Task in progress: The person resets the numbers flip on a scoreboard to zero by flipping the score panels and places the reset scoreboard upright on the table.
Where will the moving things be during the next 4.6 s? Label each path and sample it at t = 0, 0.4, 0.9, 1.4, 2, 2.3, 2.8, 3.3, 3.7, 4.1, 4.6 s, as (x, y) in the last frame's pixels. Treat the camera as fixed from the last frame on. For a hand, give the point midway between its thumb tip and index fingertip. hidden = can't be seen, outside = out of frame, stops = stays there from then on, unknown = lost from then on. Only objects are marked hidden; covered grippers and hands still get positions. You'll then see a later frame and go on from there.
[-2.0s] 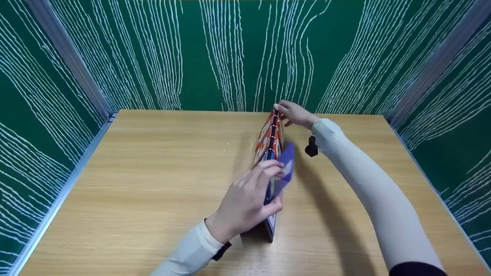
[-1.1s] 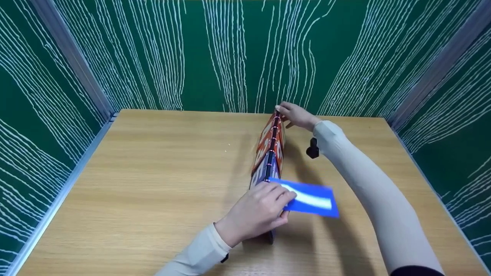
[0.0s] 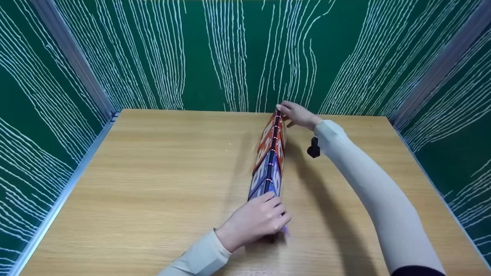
blue 6/7 number card: (281, 219) (272, 211) stops
left hand: (295, 218) (293, 213) (294, 213) (298, 213) (279, 191) (259, 194) (258, 210) (261, 211) (259, 215) stops

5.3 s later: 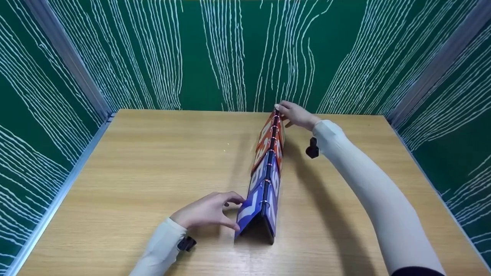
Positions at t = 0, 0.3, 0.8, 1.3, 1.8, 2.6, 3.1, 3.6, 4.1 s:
blue 7/8 number card: (251, 207) (250, 207) (252, 206) (248, 204) (246, 201) (240, 198) (234, 195) (235, 186) (239, 180)
left hand: (253, 213) (253, 218) (252, 222) (250, 206) (248, 203) (243, 199) (235, 181) (230, 168) (235, 163)

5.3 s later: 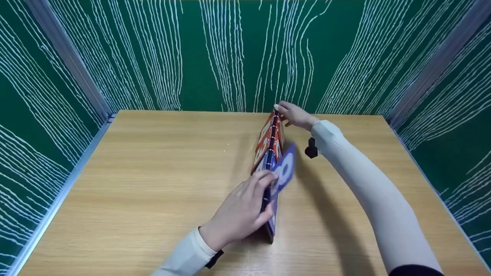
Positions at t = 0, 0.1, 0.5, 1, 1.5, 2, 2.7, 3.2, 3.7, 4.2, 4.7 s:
blue 7/8 number card: (282, 172) (288, 176) (302, 186) (288, 212) (273, 211) stops
left hand: (284, 188) (285, 191) (286, 197) (288, 207) (290, 208) (289, 208) (289, 205) (271, 191) (259, 204) (259, 208) (259, 213)

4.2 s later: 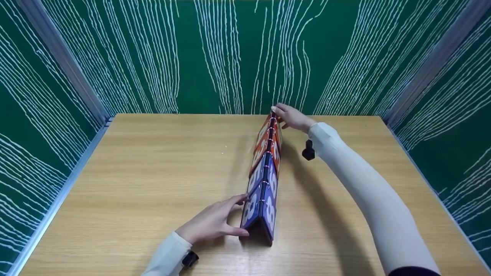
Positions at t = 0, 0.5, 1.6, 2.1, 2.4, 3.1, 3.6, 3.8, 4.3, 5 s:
blue 8/9 number card: (252, 208) (251, 208) (245, 204) (242, 202) (239, 199) (232, 188) (234, 178) (240, 175) (254, 173) (301, 200)
left hand: (258, 210) (258, 215) (247, 206) (241, 202) (235, 198) (223, 185) (225, 171) (235, 168) (263, 177) (283, 205)

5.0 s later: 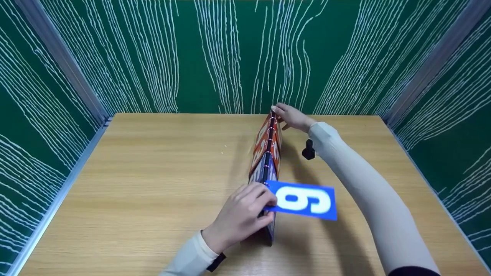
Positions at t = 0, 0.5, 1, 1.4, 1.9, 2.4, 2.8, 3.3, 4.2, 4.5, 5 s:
blue 8/9 number card: (301, 200) (297, 209) (278, 215) (269, 213) stops
left hand: (283, 205) (286, 213) (287, 219) (286, 215) (286, 213) (277, 200) (263, 200) (263, 206) stops

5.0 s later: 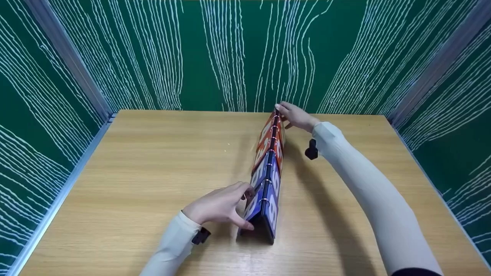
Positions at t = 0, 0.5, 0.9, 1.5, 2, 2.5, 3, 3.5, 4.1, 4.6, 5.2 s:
blue 9/0 number card: (253, 206) (254, 206) (253, 206) (246, 195) (235, 188) (235, 181) (242, 174) (256, 174) (301, 191) (300, 193) (291, 207)
left hand: (264, 208) (263, 207) (262, 214) (249, 195) (229, 181) (224, 176) (233, 169) (267, 178) (292, 194) (292, 203) (293, 212)

